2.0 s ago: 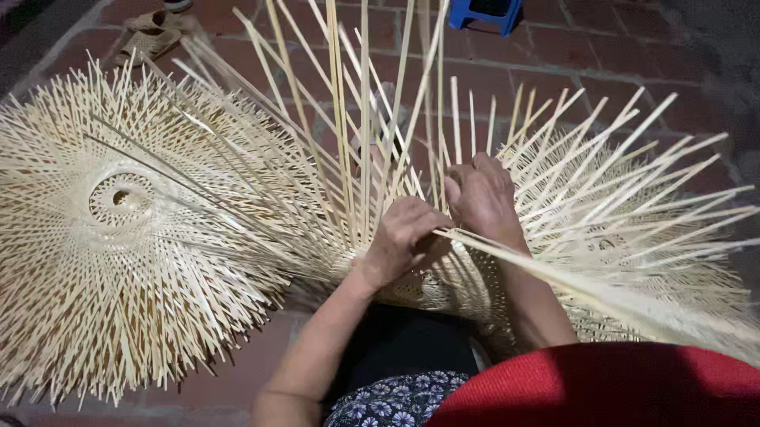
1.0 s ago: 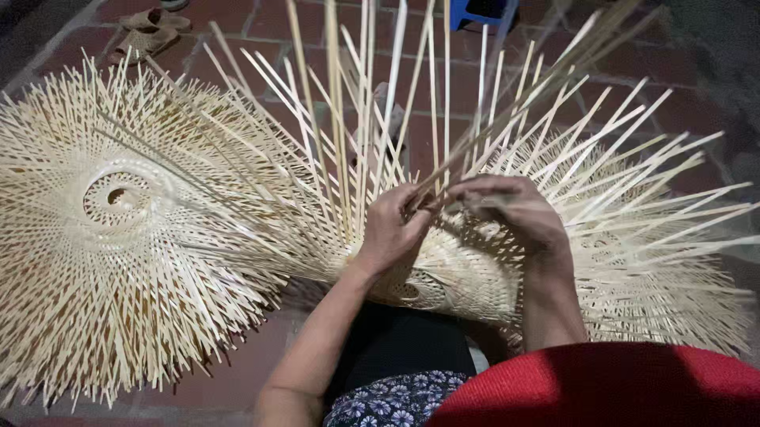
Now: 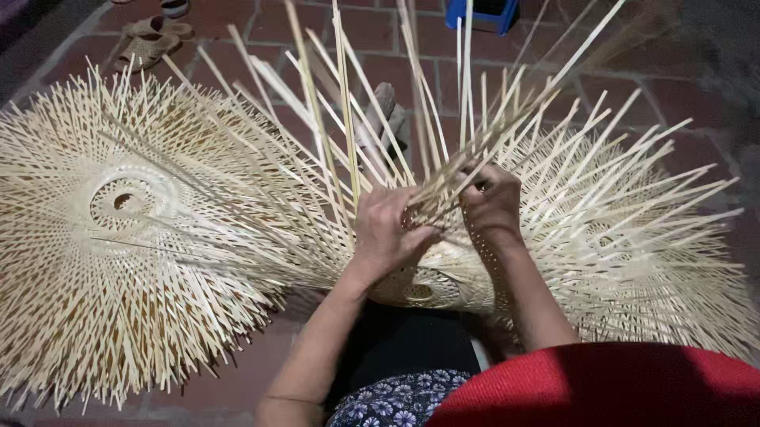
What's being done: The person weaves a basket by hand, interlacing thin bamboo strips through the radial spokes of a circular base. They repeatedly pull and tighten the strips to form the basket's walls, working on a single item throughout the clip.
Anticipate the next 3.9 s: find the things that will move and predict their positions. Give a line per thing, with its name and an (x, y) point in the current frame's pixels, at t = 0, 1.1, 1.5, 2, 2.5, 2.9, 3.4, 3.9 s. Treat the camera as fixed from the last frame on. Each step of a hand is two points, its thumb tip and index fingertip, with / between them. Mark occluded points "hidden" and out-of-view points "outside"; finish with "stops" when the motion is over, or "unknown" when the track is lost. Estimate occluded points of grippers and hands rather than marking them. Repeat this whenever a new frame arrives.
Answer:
left hand: (439, 226)/(421, 188) (444, 226)/(438, 215) (445, 220)/(440, 217) (440, 223)/(432, 206) (456, 233)/(455, 224) (461, 234)/(460, 223) (440, 228)/(440, 204) (430, 221)/(431, 213)
right hand: (462, 179)/(453, 169) (463, 181)/(470, 176) (458, 181)/(458, 172) (484, 204)/(474, 201) (464, 182)/(469, 162) (444, 204)/(449, 191) (501, 207)/(492, 201) (496, 201)/(481, 189)

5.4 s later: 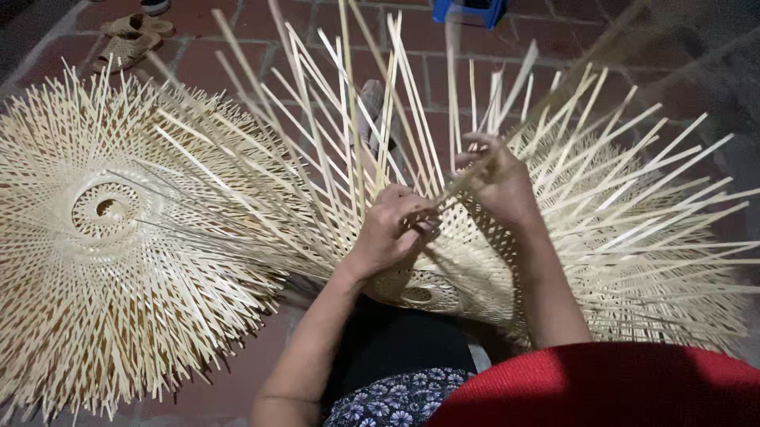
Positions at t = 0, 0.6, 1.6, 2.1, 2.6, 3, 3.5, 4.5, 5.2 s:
left hand: (439, 223)/(433, 212) (454, 226)/(452, 222) (443, 231)/(435, 212) (448, 227)/(448, 215) (430, 210)/(421, 201) (427, 205)/(410, 180) (411, 209)/(392, 192) (431, 221)/(425, 206) (449, 228)/(442, 217)
right hand: (454, 175)/(457, 149) (425, 200)/(424, 184) (442, 164)/(452, 137) (428, 197)/(428, 179) (475, 205)/(471, 201) (444, 172)/(449, 155) (450, 168)/(442, 165) (429, 200)/(434, 190) (445, 174)/(448, 172)

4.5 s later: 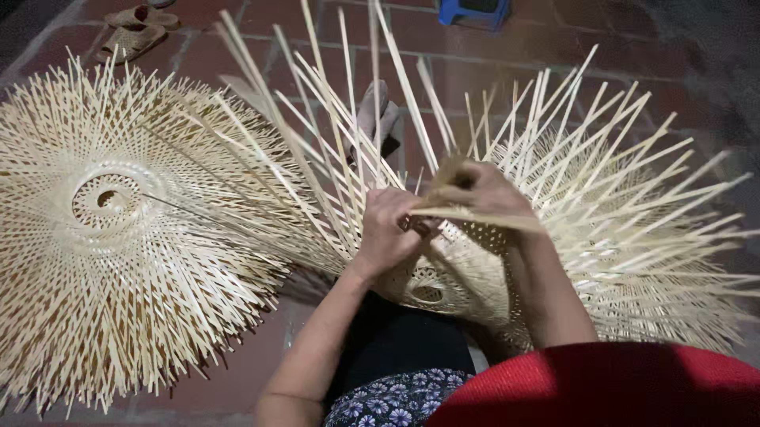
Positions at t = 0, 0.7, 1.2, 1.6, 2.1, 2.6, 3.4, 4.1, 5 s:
partly woven bamboo basket with long loose strips: (456, 254) (459, 257) (460, 256) (459, 255) (473, 256) (472, 256) (466, 256) (485, 197) (428, 246)
left hand: (437, 222)/(431, 206) (455, 230)/(449, 218) (454, 230)/(450, 219) (438, 214)/(432, 212) (444, 219)/(428, 211) (447, 226)/(443, 214) (445, 222)/(437, 211) (378, 145)/(371, 146) (394, 208)/(383, 185)
right hand: (435, 201)/(441, 191) (452, 176)/(455, 174) (441, 201)/(445, 196) (459, 175)/(453, 157) (451, 176)/(452, 176) (445, 187)/(441, 178) (450, 181)/(449, 187) (473, 100)/(478, 85) (457, 186)/(451, 165)

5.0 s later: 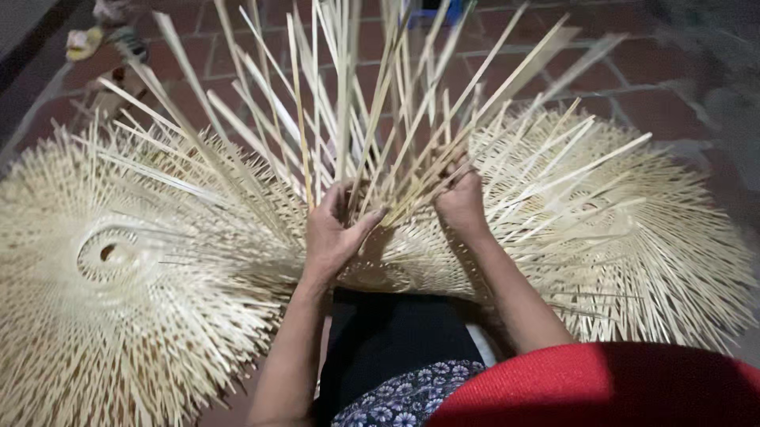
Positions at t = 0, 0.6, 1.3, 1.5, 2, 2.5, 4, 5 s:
left hand: (373, 212)/(360, 192) (400, 229)/(383, 198) (393, 212)/(396, 206) (387, 214)/(381, 196) (406, 217)/(400, 208) (408, 220)/(401, 211) (409, 215)/(402, 204) (394, 212)/(394, 200)
right hand: (434, 182)/(425, 163) (431, 184)/(433, 169) (395, 201)/(401, 193) (446, 195)/(432, 190) (412, 168)/(415, 158) (398, 197)/(394, 182) (394, 201)/(393, 175) (407, 176)/(402, 162)

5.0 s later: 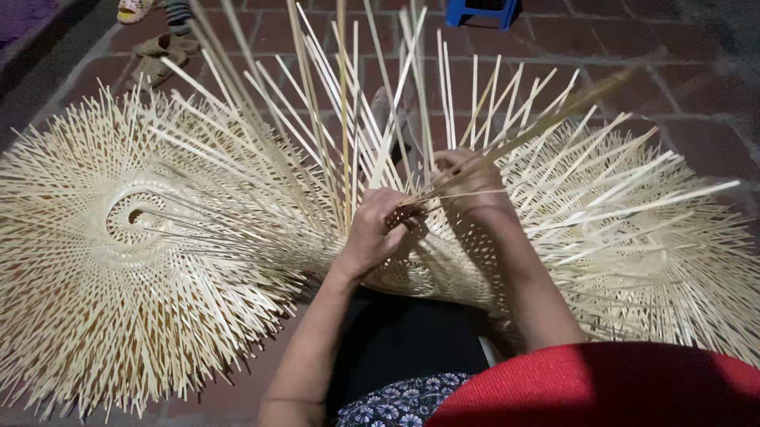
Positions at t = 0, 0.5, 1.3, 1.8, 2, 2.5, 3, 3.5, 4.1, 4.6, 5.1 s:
partly woven bamboo basket with long loose strips: (439, 250) (435, 250) (425, 240) (412, 236) (436, 238) (440, 243) (442, 244) (442, 245) (444, 247) (441, 244) (433, 237)
left hand: (417, 217)/(418, 204) (418, 219)/(424, 211) (398, 201)/(366, 169) (417, 212)/(386, 174) (427, 210)/(415, 199) (425, 213)/(424, 209) (427, 216)/(425, 210) (435, 221)/(428, 212) (438, 221)/(432, 208) (431, 212)/(421, 189) (400, 206)/(385, 203)
right hand: (433, 180)/(429, 166) (419, 196)/(423, 189) (440, 175)/(435, 165) (439, 165)/(434, 156) (450, 172)/(456, 169) (426, 197)/(428, 190) (437, 174)/(437, 153) (419, 200)/(415, 181) (417, 201)/(422, 195) (439, 175)/(439, 154) (453, 167)/(448, 173)

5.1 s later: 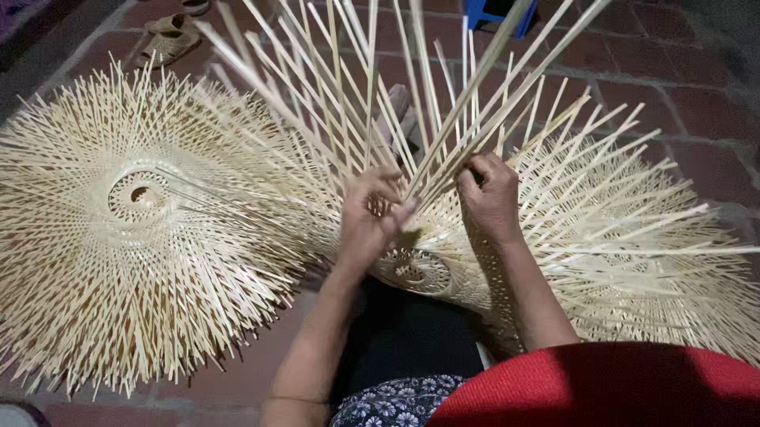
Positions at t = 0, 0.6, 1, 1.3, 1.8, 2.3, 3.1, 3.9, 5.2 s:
left hand: (414, 204)/(398, 199) (432, 210)/(427, 196) (422, 211)/(425, 196) (425, 215)/(422, 193) (435, 212)/(429, 195) (430, 205)/(425, 198) (434, 211)/(430, 203) (429, 207)/(431, 203) (409, 190)/(396, 184)
right hand: (466, 169)/(460, 174) (456, 198)/(458, 186) (472, 199)/(464, 190) (471, 172)/(463, 159) (464, 166)/(465, 162) (471, 203)/(470, 201) (454, 172)/(448, 171) (467, 191)/(468, 186) (473, 165)/(458, 152)

